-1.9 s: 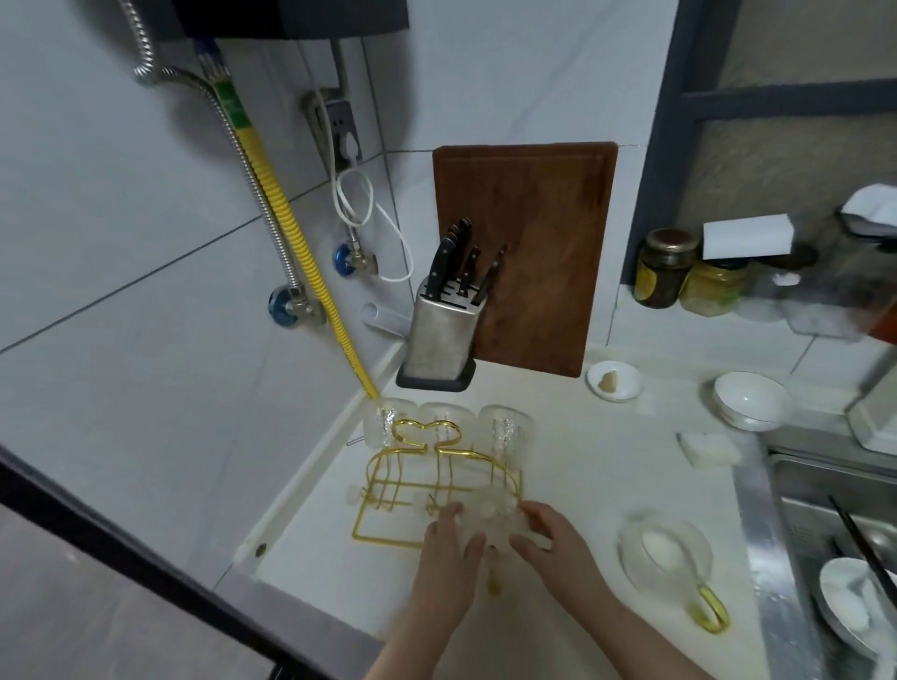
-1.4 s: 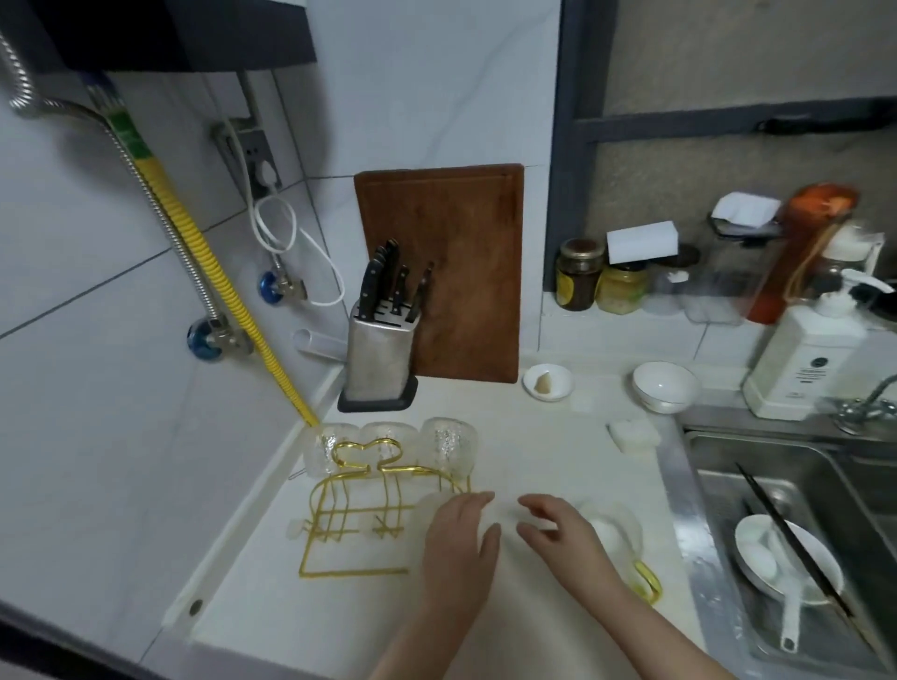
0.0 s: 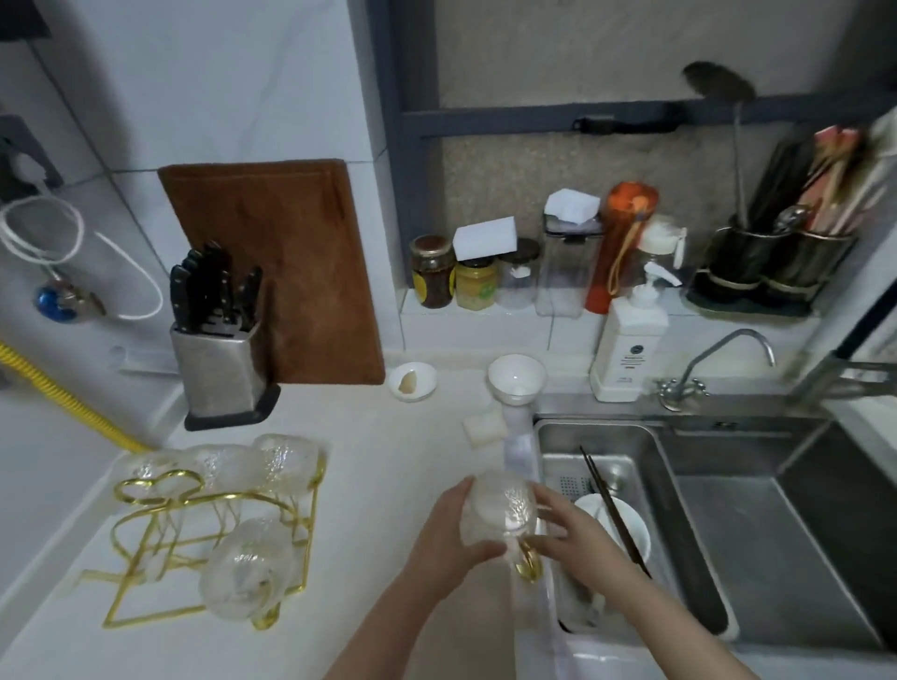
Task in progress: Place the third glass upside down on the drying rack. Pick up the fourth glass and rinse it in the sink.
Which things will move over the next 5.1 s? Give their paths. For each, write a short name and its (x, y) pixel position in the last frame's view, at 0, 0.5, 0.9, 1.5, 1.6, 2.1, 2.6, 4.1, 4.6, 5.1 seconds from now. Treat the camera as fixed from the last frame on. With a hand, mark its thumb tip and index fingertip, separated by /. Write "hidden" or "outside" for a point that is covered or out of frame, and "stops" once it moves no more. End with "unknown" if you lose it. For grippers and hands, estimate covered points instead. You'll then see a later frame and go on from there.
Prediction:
textured glass with gold handle: (500, 510) (697, 536) outside outside outside (889, 462) (854, 478) (866, 475) (875, 475) outside
left hand: (507, 551)/(474, 477) (721, 589)/(677, 486) outside/(879, 507) outside/(892, 456) outside/(868, 442) outside (888, 447)/(830, 454) (873, 454)/(824, 438) (895, 478)/(835, 443) outside/(870, 398)
right hand: (520, 542)/(518, 483) (727, 591)/(735, 519) outside outside outside outside (881, 457)/(850, 443) outside outside outside/(895, 380)

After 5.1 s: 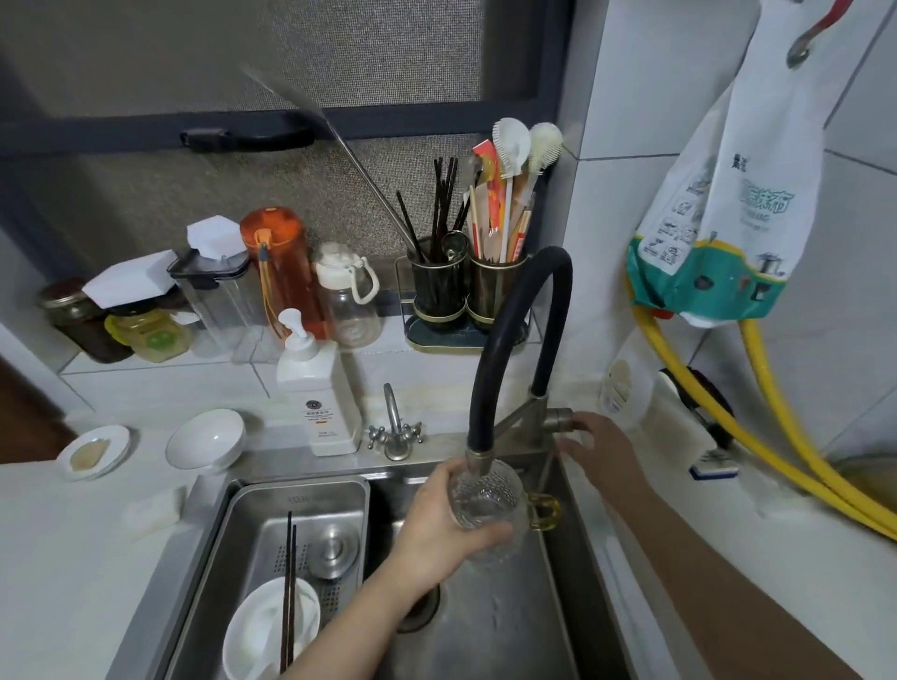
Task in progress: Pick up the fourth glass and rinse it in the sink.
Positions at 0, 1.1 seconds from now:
right hand: (559, 438)/(566, 418) (580, 427)/(576, 426)

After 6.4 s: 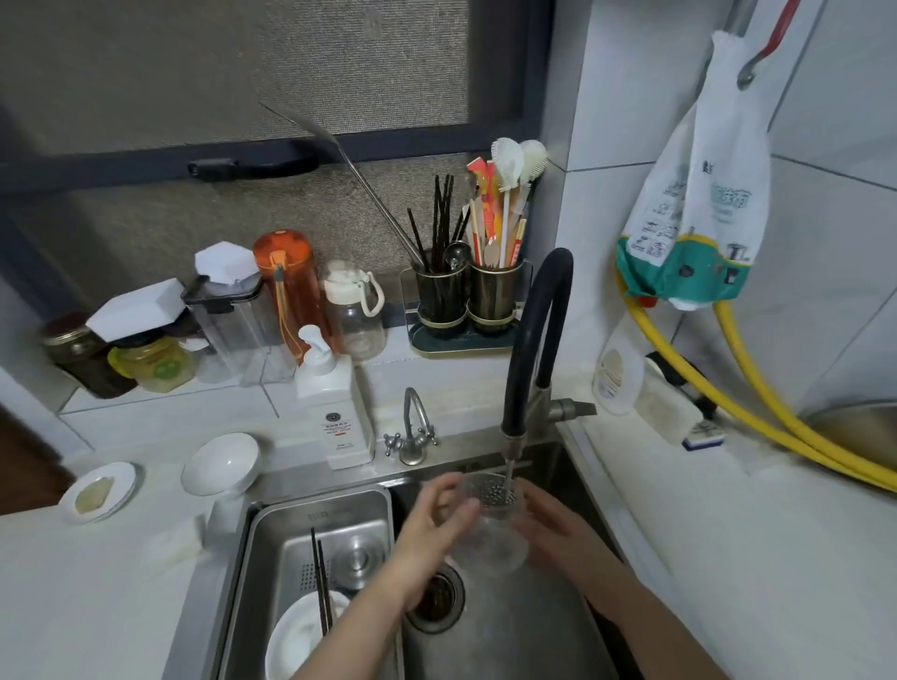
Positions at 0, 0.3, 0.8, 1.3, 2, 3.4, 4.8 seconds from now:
textured glass with gold handle: hidden (501, 517) (493, 506) (524, 499) (535, 481) (482, 593) (383, 627)

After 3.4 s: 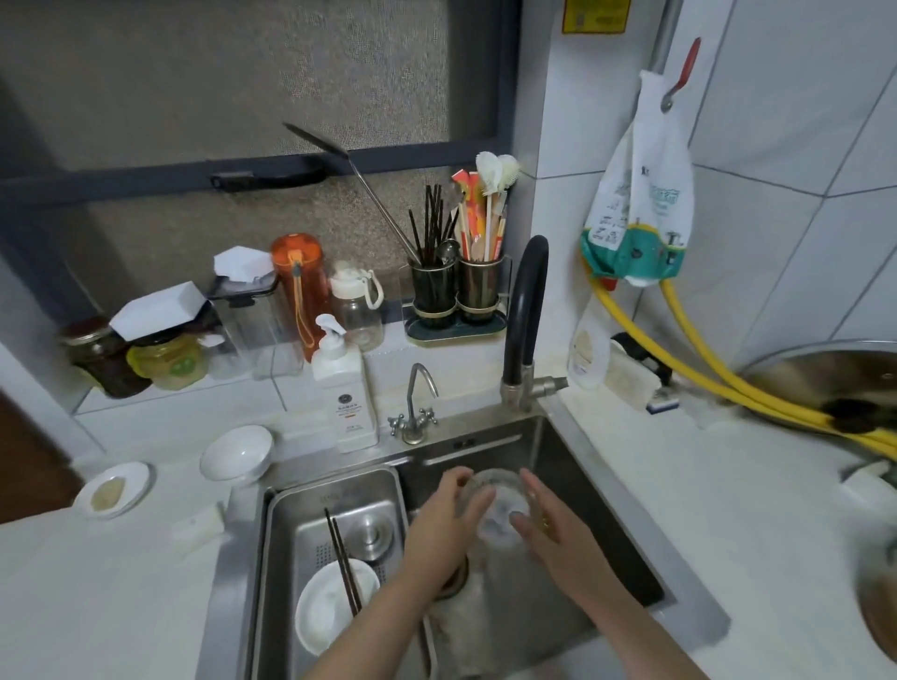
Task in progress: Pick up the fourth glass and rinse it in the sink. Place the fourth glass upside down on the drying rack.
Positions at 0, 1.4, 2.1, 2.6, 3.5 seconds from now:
textured glass with gold handle: (498, 509) (420, 542) outside outside outside
left hand: (492, 485)/(477, 470) (430, 544)/(382, 520) outside outside outside
right hand: (509, 511)/(514, 468) (427, 561)/(422, 496) outside outside outside

